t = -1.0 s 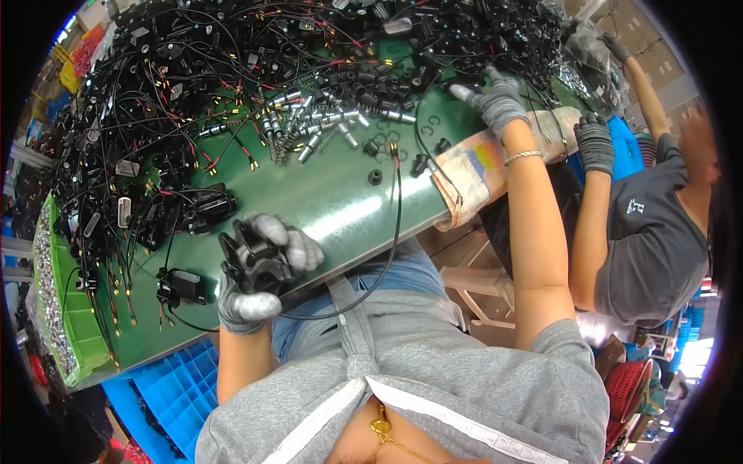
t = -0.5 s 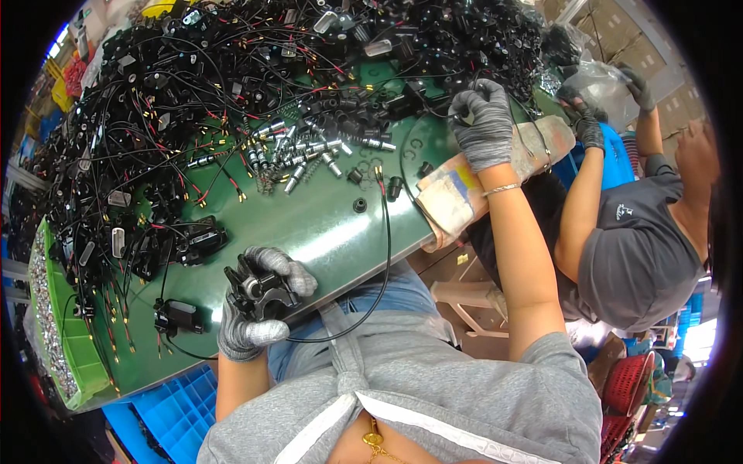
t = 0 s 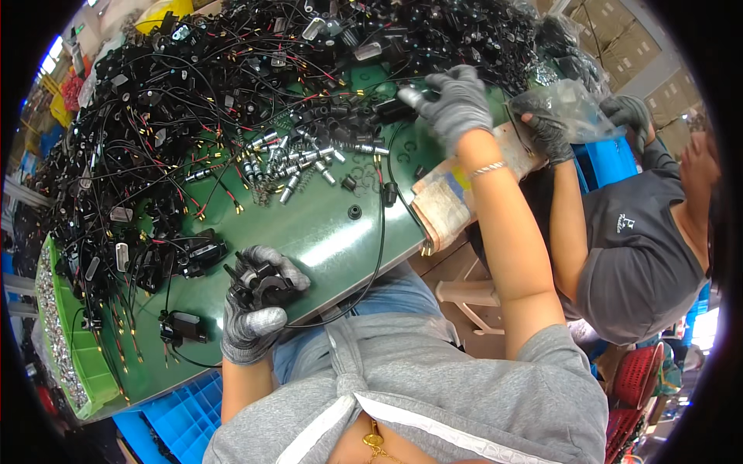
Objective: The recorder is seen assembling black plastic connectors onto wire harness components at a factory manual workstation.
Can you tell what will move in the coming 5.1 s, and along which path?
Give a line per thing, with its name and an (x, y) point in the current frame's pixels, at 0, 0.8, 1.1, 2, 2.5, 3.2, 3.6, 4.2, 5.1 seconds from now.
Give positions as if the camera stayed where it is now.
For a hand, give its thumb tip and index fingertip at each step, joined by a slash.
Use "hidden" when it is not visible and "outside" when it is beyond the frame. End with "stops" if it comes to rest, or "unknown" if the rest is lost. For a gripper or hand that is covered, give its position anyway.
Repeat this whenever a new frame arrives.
black plastic housing with long cable: (262, 285) (269, 284) (275, 291) (272, 284) (281, 280) (289, 282) (248, 286) (234, 301) (245, 313)
second black housing with cable: (395, 109) (434, 97) (436, 109) (383, 156) (346, 133) (346, 133) hidden hidden hidden
black angled lever: hidden hidden hidden hidden hidden (344, 254) (322, 158) (398, 149) (398, 147)
silver metal piston with spring: hidden hidden hidden hidden hidden (325, 289) (229, 281) (199, 302) (222, 311)
left hand: (279, 322)/(272, 252) (292, 325)/(282, 259) (308, 329)/(290, 265) (308, 306)/(269, 254) (321, 294)/(277, 251) (324, 291)/(276, 258) (276, 308)/(238, 252) (167, 333)/(215, 272) (192, 305)/(224, 303)
right hand: (406, 95)/(431, 82) (420, 96)/(418, 68) (436, 76)/(444, 71) (381, 166)/(380, 150) (376, 124)/(374, 95) (352, 283)/(357, 266) (307, 210)/(294, 147) (415, 135)/(421, 73) (401, 128)/(410, 69)

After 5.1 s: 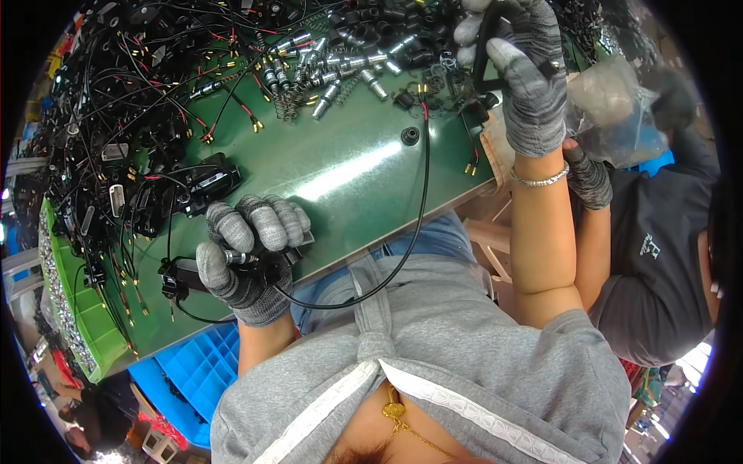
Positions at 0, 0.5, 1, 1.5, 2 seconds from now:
black plastic housing with long cable: (267, 258) (279, 253) (289, 247) stops
black angled lever: (485, 60) (478, 117) (484, 117) (489, 133) (488, 132)
silver metal piston with spring: (236, 256) (252, 251) (259, 231) stops
left hand: (196, 253)/(239, 246) (223, 251)/(255, 241) (270, 248)/(261, 210) (279, 242)/(254, 205) (281, 240)/(260, 203)
right hand: (498, 39)/outside (505, 113)/(512, 21) (514, 127)/(528, 34) (520, 133)/(523, 46) (517, 133)/(525, 47)

